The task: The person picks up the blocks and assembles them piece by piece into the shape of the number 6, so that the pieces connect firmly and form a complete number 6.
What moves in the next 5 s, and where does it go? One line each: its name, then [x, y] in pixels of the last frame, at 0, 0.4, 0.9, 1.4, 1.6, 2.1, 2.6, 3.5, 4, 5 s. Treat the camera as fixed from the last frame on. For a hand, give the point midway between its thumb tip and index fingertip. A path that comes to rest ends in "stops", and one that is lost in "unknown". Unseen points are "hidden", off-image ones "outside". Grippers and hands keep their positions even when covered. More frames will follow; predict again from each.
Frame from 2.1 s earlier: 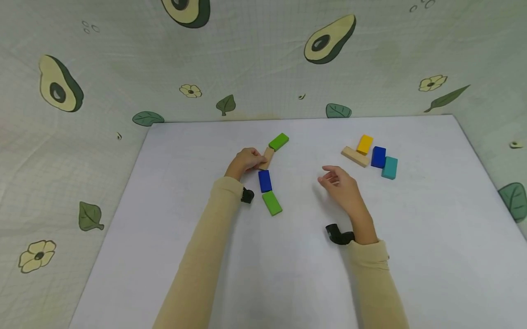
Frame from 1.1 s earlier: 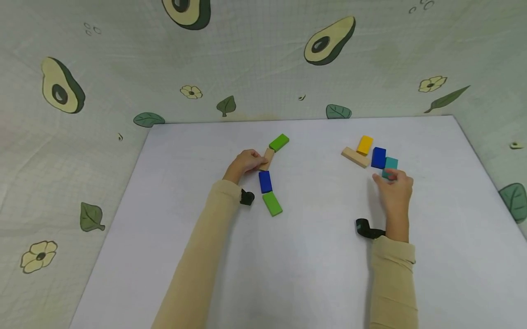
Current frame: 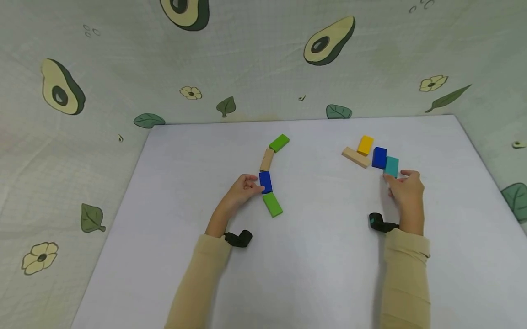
teal rectangular block: [391, 167] [391, 167] [391, 167] [392, 168] [390, 169] [390, 172] [386, 173] [346, 174] [318, 194] [303, 208]
left hand: [260, 184] [264, 200] [268, 205] stops
right hand: [402, 172] [402, 172] [399, 174] [399, 178] [399, 179] [400, 181] [395, 181] [362, 178] [332, 194] [315, 206]

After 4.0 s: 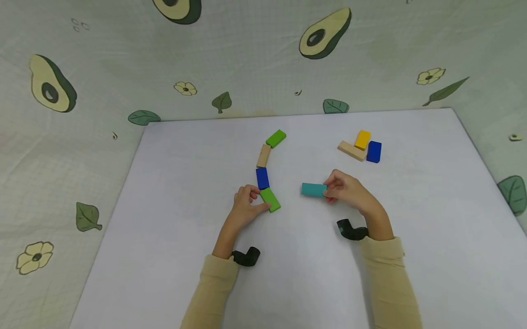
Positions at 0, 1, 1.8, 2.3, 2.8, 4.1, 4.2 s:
teal rectangular block: [315, 190] [300, 205] [294, 211] stops
right hand: [329, 190] [312, 202] [306, 207] [307, 207] [309, 201] [368, 158] [367, 157]

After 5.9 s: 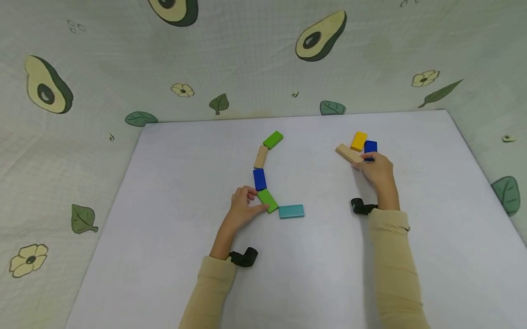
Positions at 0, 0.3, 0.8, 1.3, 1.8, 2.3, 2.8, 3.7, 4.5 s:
plain wooden block: [349, 154] [349, 160] [335, 171] [326, 182] [322, 186] [317, 192] [312, 196] stops
right hand: [362, 160] [361, 165] [349, 179] [339, 189] [332, 191] [325, 198] [320, 206] [317, 204] [319, 202]

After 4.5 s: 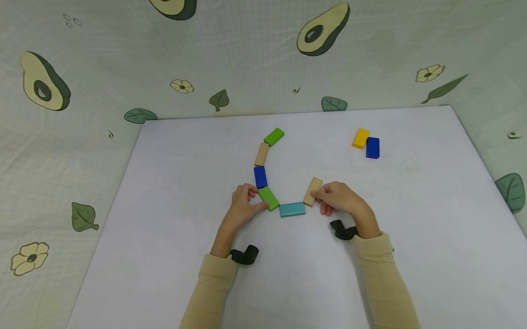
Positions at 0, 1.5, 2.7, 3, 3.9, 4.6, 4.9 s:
dark blue rectangular block: [372, 148] [372, 148] [371, 150] [368, 155] [340, 161] [313, 161] [306, 167]
left hand: [264, 199] [255, 171] stops
right hand: [320, 200] [381, 150] [380, 157] [376, 164] [348, 171] [322, 168] [317, 171]

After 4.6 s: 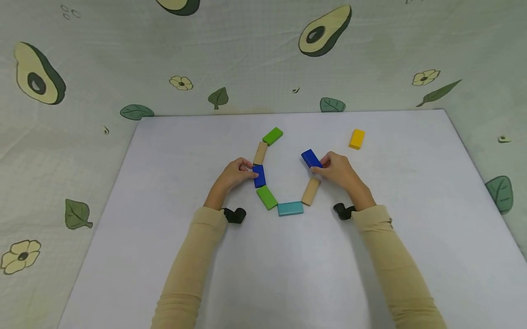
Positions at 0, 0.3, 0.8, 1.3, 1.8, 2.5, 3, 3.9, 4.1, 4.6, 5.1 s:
yellow rectangular block: [357, 139] [357, 139] [357, 139] [357, 139] [357, 139] [357, 139] [357, 139] [355, 139] [355, 139] [348, 141] [324, 143]
right hand: [321, 168] [315, 170] [320, 172] [319, 172] [319, 168] [346, 143] [362, 141] [361, 145] [361, 146] [354, 148] [333, 149]

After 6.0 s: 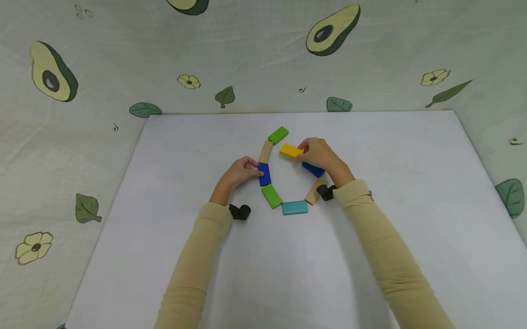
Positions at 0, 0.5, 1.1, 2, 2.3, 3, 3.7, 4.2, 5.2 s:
dark blue rectangular block: [313, 169] [313, 169] [313, 169] [313, 169] [313, 169] [313, 169] [314, 167] [311, 165] [301, 165]
yellow rectangular block: [291, 152] [284, 163] [280, 163] stops
right hand: [301, 154] [292, 162] [287, 160] [286, 159] [286, 159] [291, 153] [320, 163] [317, 163] [307, 163]

